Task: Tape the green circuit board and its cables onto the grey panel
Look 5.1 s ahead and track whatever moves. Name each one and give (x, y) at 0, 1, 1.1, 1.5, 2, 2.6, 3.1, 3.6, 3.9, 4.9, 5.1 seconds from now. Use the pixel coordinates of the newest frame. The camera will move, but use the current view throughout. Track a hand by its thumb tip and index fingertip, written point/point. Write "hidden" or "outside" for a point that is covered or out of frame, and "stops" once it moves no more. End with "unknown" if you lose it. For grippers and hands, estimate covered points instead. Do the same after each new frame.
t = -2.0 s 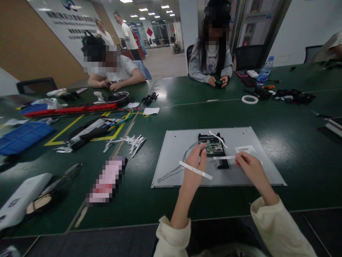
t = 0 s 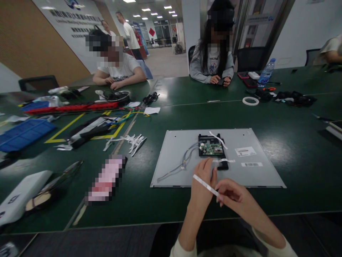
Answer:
grey metal panel: (215, 156) (215, 156) (215, 156) (215, 156) (215, 156) (215, 156) (215, 156) (215, 156) (218, 152) (270, 141) (272, 140)
green circuit board with cables: (212, 147) (212, 147) (212, 147) (212, 147) (212, 147) (212, 147) (212, 147) (212, 147) (214, 142) (262, 130) (266, 129)
white tape strip: (219, 139) (219, 139) (219, 139) (219, 139) (219, 139) (219, 139) (219, 139) (219, 139) (222, 135) (270, 124) hidden
white tape strip: (224, 160) (224, 160) (224, 160) (224, 160) (224, 160) (224, 160) (224, 160) (224, 160) (224, 153) (259, 141) (264, 140)
white tape strip: (206, 185) (186, 152) (185, 152) (183, 152) (183, 145) (185, 146) (187, 144) (187, 144) (191, 141) (241, 118) (247, 118)
left hand: (214, 169)/(216, 161) (183, 163)/(187, 155) (183, 164)/(186, 155) (181, 159)/(184, 150) (187, 155)/(189, 149) (186, 160)/(190, 149) (190, 160)/(192, 149) (189, 156)/(188, 141) (181, 136)/(179, 126) (187, 145)/(190, 144) (188, 146)/(191, 146)
right hand: (219, 197)/(216, 193) (192, 159)/(190, 156) (191, 159)/(189, 156) (189, 162)/(186, 157) (190, 162)/(185, 158) (194, 173)/(190, 168) (196, 191)/(192, 181) (199, 187)/(188, 178) (199, 175)/(190, 166) (231, 131)/(232, 125) (235, 129)/(236, 124)

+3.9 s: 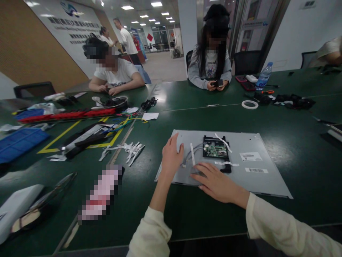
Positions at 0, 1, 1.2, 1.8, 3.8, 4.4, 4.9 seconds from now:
grey metal panel: (220, 161) (272, 146) (274, 145) (280, 147) stops
green circuit board with cables: (216, 149) (263, 134) (268, 134) (274, 136) (277, 131) (280, 128) (280, 126)
white tape strip: (224, 142) (271, 128) hidden hidden (298, 133) (299, 132) (299, 130)
white tape strip: (227, 163) (261, 146) (266, 145) (271, 146) (269, 140) (274, 137) (274, 134)
white tape strip: (192, 154) (243, 124) (248, 123) (254, 124) (259, 123) stops
left hand: (181, 145)/(178, 134) (188, 154)/(191, 152) (188, 155)/(192, 155) (189, 156)/(191, 155) (191, 156)/(193, 156) stops
right hand: (202, 187)/(192, 177) (233, 136)/(233, 131) (236, 134)/(237, 129) (241, 134)/(244, 130) (282, 134)/(287, 136) (286, 134)/(289, 132) (286, 132)/(291, 132)

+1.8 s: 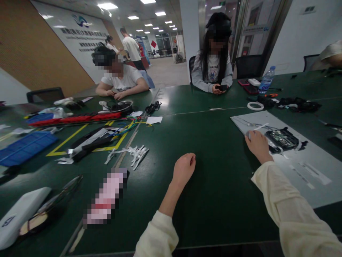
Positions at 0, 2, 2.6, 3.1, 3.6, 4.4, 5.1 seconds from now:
green circuit board with cables: (281, 139) (285, 134) (288, 131) (288, 129) (290, 119) (210, 158) (209, 164)
white tape strip: hidden (307, 136) (308, 135) (307, 133) (311, 123) (217, 147) (215, 153)
white tape strip: (279, 150) (276, 143) (282, 141) (282, 137) (287, 140) (226, 173) (222, 178)
left hand: (194, 159)/(197, 159) (197, 160)/(199, 160) (196, 159)/(199, 161) (197, 160)/(199, 161) (196, 160)/(199, 161) (195, 154)/(195, 144) (206, 166)/(204, 153)
right hand: (247, 137)/(250, 133) (290, 137)/(296, 139) (294, 137)/(297, 136) (294, 135)/(299, 135) (294, 131)/(300, 132) (219, 158)/(216, 150) (256, 125)/(256, 123)

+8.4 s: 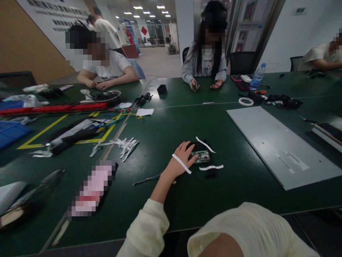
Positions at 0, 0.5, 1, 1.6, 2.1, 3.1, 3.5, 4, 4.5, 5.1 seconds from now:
grey metal panel: (276, 143) (276, 143) (276, 143) (275, 141) (273, 143) (228, 153) (212, 158) (212, 158) (208, 156) (208, 156)
green circuit board with cables: (200, 155) (200, 155) (200, 155) (200, 155) (201, 156) (196, 147) (197, 148) (203, 151) (208, 151) (208, 149)
white tape strip: (206, 144) (206, 144) (206, 144) (206, 144) (207, 145) (202, 133) (202, 133) (207, 138) (212, 140) (212, 139)
white tape strip: (211, 167) (211, 167) (211, 167) (211, 167) (212, 168) (211, 160) (212, 160) (216, 164) (220, 163) (220, 161)
white tape strip: (182, 163) (182, 164) (178, 161) (181, 163) (181, 162) (174, 160) (175, 161) (181, 161) (190, 156) (190, 155)
left hand: (197, 156)/(195, 145) (197, 156)/(195, 145) (198, 162)/(195, 146) (199, 167)/(197, 145) (199, 167)/(199, 144) (196, 160)/(194, 136) (196, 160)/(194, 136) (202, 163)/(200, 139) (208, 162)/(207, 138) (209, 161)/(205, 137)

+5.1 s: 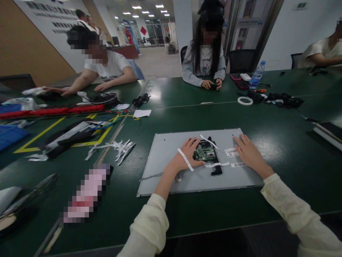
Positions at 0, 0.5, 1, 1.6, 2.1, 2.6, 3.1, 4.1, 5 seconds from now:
white tape strip: (186, 159) (170, 169) (170, 181) (136, 195) (145, 195) (184, 161) (184, 163) (194, 172) (198, 177)
left hand: (205, 165)/(201, 139) (189, 162)/(180, 148) (181, 169)/(178, 164) (148, 183)/(152, 180) (163, 176)/(163, 166) (198, 164)/(196, 146) (199, 162)/(199, 147) (209, 165)/(215, 158) (215, 161)/(217, 156)
right hand: (237, 147)/(235, 138) (237, 147)/(236, 138) (238, 148)/(236, 138) (237, 148)/(236, 139) (237, 148)/(235, 139) (236, 148)/(235, 139) (236, 148)/(235, 139) (222, 165)/(221, 164) (225, 162)/(223, 158)

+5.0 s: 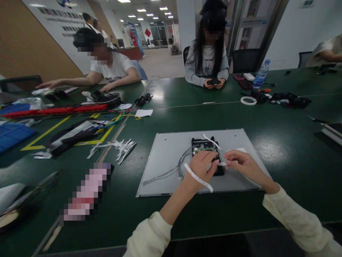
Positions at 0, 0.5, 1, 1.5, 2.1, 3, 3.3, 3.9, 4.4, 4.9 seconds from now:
white tape strip: (198, 178) (201, 178) (205, 177) (205, 178) (204, 174) (200, 176) (200, 176) (201, 179) (198, 172) (198, 156)
left hand: (217, 162)/(219, 157) (215, 165)/(214, 168) (213, 166)/(211, 167) (211, 165)/(211, 164) (213, 166)/(211, 167) (206, 168)/(206, 166) (206, 168)/(205, 167) (207, 166)/(209, 164) (208, 163)/(212, 153) (206, 144)/(208, 136)
right hand: (227, 163)/(224, 159) (226, 163)/(223, 160) (225, 162)/(223, 160) (225, 162)/(222, 159) (224, 164)/(223, 160) (227, 149)/(227, 153) (218, 146)/(224, 154) (219, 141)/(220, 144) (218, 141)/(218, 144) (219, 144)/(219, 147)

